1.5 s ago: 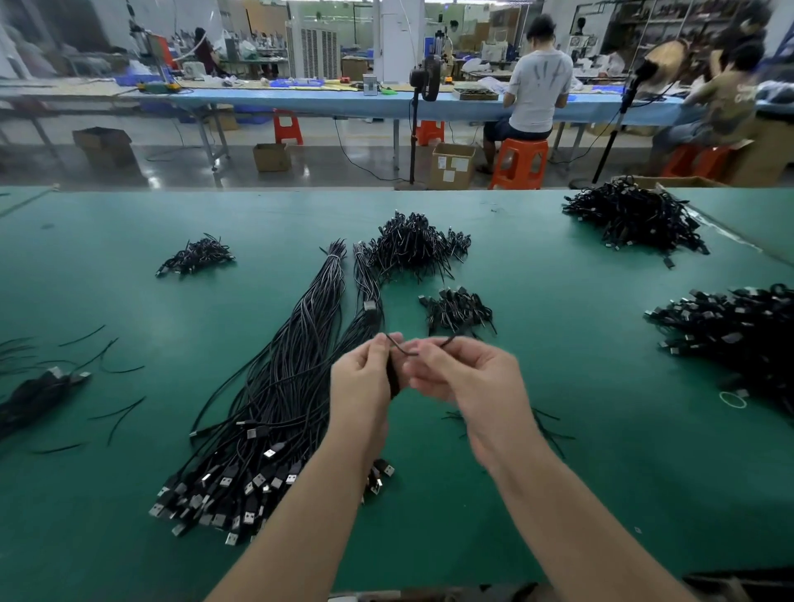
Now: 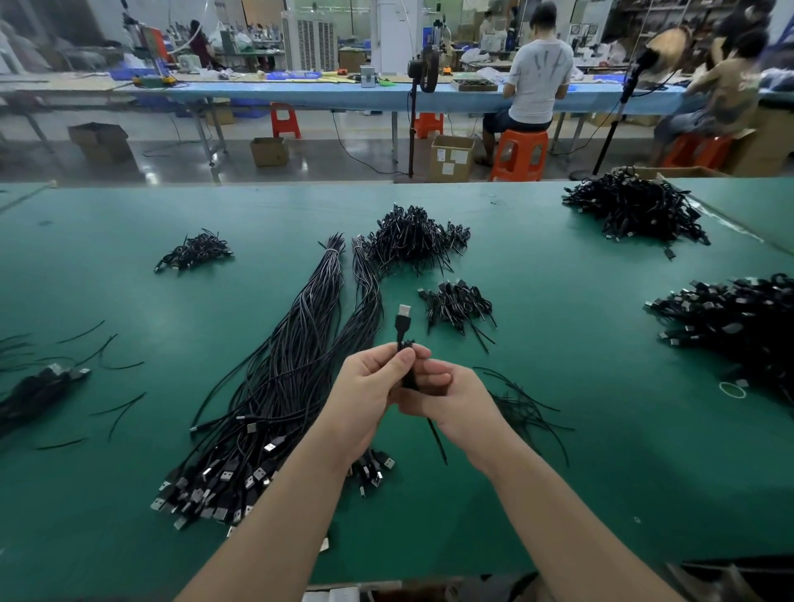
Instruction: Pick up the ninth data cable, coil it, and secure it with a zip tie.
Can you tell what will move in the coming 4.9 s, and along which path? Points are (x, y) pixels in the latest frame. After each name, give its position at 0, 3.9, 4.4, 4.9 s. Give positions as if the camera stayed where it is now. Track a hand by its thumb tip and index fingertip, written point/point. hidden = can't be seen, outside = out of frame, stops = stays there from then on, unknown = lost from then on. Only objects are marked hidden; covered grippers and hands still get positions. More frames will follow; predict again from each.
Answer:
black USB data cable: (408, 370) hidden hidden (405, 393)
left hand: (412, 354)/(430, 356) (489, 383)/(473, 380) (481, 365)/(471, 366) (425, 403)/(434, 393)

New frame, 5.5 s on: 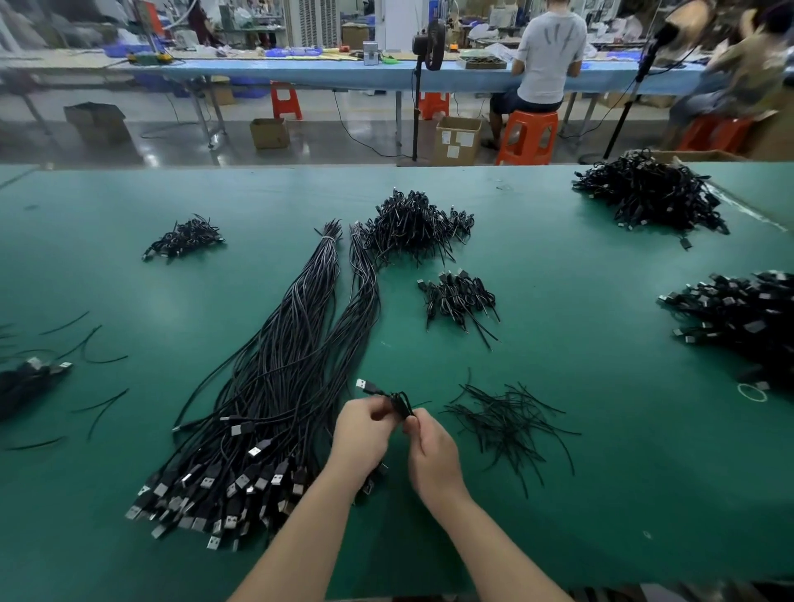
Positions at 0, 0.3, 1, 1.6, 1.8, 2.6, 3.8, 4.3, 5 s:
black USB data cable: (401, 405) (397, 407) (395, 411) (414, 402) (413, 418) (392, 438) (390, 445) (399, 449) (405, 392)
short black zip tie: (411, 405) (396, 411) (405, 412) (412, 404) (408, 409) (390, 429) (391, 437) (393, 420) (397, 390)
left hand: (399, 413)/(410, 413) (394, 416)/(410, 418) (394, 408)/(402, 423) (382, 441)/(398, 400) (388, 433)/(412, 401) (396, 440)/(379, 440) (390, 433)/(399, 427) (381, 434)/(390, 439) (393, 391)/(397, 393)
right hand: (410, 417)/(410, 442) (408, 417)/(407, 441) (400, 422)/(393, 410) (417, 410)/(405, 418) (410, 415)/(400, 427) (389, 445)/(390, 445) (389, 444)/(388, 449) (388, 451)/(378, 455) (398, 387)/(389, 399)

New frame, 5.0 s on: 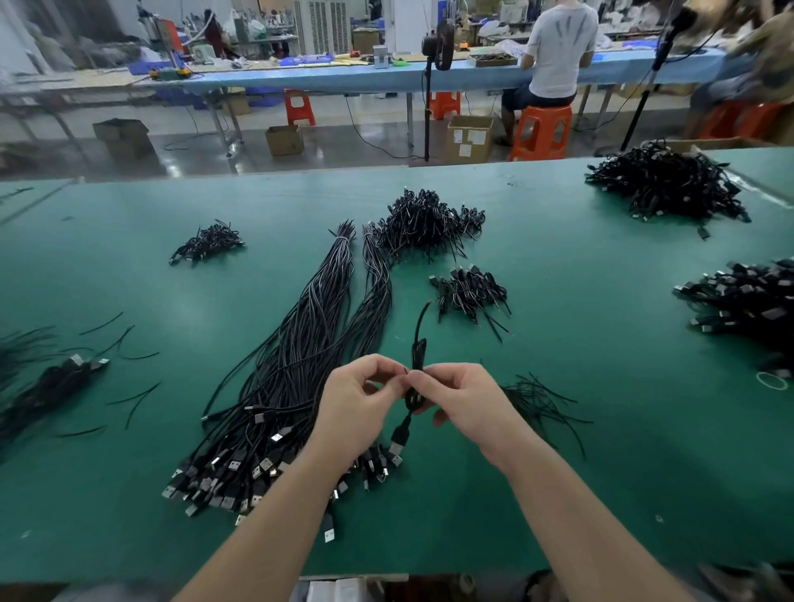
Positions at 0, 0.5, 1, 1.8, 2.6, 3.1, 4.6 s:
black USB data cable: (416, 379) (424, 393) (423, 402) (408, 393) (412, 379) (416, 373) (425, 377)
short black zip tie: (408, 376) (417, 390) (416, 401) (399, 384) (410, 383) (410, 372) (409, 370)
left hand: (405, 378)/(409, 379) (412, 393)/(414, 391) (409, 401)/(414, 403) (389, 380)/(393, 380) (406, 389)/(407, 396) (402, 376)/(408, 379) (391, 366)/(397, 369)
right hand: (409, 373)/(401, 385) (416, 392)/(414, 404) (411, 404)/(415, 411) (439, 373)/(429, 393) (421, 389)/(416, 380) (414, 378)/(403, 368) (424, 352)/(406, 398)

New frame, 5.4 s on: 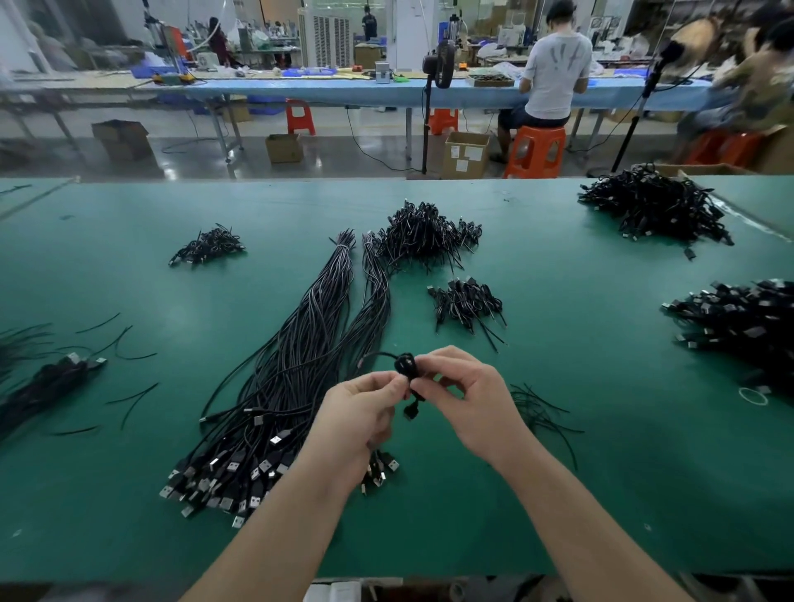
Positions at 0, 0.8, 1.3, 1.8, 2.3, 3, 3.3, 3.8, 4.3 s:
black USB data cable: (407, 371) (429, 384) (416, 368) (418, 379) (422, 369) (420, 396) (422, 391) (421, 376) (403, 322)
short black zip tie: (407, 379) (421, 382) (411, 366) (414, 377) (416, 378) (416, 396) (416, 389) (415, 391) (402, 332)
left hand: (404, 381)/(408, 389) (413, 382)/(417, 386) (403, 370)/(408, 371) (403, 377)/(409, 379) (402, 374)/(407, 374) (409, 394)/(412, 400) (411, 390)/(411, 390) (415, 402)/(415, 402) (401, 334)/(399, 343)
right hand: (412, 383)/(402, 367) (423, 371)/(412, 384) (449, 343)/(424, 390) (414, 375)/(409, 388) (444, 354)/(432, 407) (418, 390)/(424, 412) (424, 385)/(418, 404) (422, 381)/(413, 382) (403, 419)/(408, 392)

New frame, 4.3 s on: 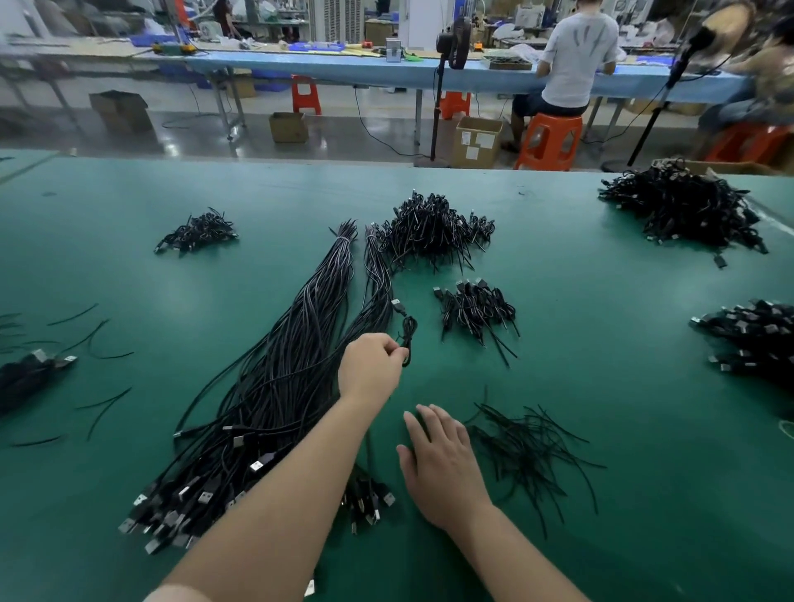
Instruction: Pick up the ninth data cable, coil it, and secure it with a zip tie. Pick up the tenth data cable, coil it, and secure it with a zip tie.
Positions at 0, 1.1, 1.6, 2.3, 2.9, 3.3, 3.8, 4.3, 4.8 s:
black USB data cable: (407, 338) (440, 300) (445, 311) stops
black USB data cable: hidden hidden hidden hidden (345, 389) (378, 389) (414, 365) (485, 347) (470, 452)
left hand: (404, 346)/(401, 356) (426, 293)/(420, 305) (312, 375)/(309, 366) (284, 368)/(278, 371) (350, 376)/(349, 380) (366, 380)/(360, 369) (409, 372)/(412, 362) (364, 409)/(352, 434) (453, 380)/(458, 368)
right hand: (402, 443)/(409, 411) (403, 449)/(408, 423) (402, 443)/(406, 413) (404, 443)/(408, 412) (415, 419)/(406, 418) (402, 395)/(397, 382) (459, 332)/(440, 333) (698, 211)/(672, 224) (463, 329)/(456, 347)

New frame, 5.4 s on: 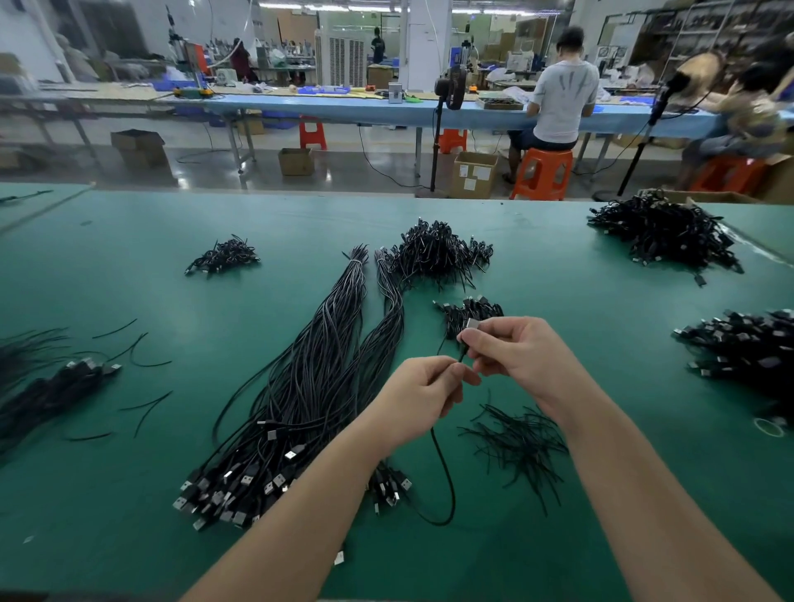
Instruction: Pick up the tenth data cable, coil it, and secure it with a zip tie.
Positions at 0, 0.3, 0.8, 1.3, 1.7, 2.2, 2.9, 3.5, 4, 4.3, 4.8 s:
black USB data cable: (435, 441) (425, 447) (407, 417) (428, 380) (409, 349) (405, 348) (383, 369) (407, 372) (414, 420) (406, 408) (382, 376)
left hand: (460, 365)/(476, 386) (458, 363)/(465, 394) (424, 319)/(452, 333) (440, 385)/(473, 402) (406, 366)/(436, 368) (411, 365)/(440, 368) (357, 328)/(386, 320) (404, 331)/(439, 336) (415, 399)/(442, 403) (402, 386)/(435, 385) (358, 344)/(383, 340)
right hand: (461, 335)/(460, 344) (456, 337)/(458, 351) (425, 368)/(403, 437) (427, 323)/(409, 370) (426, 298)/(419, 319) (426, 296)/(419, 312) (392, 401)/(388, 409) (389, 407)/(392, 414) (431, 338)/(422, 355) (418, 346)/(408, 364) (408, 416)/(398, 418)

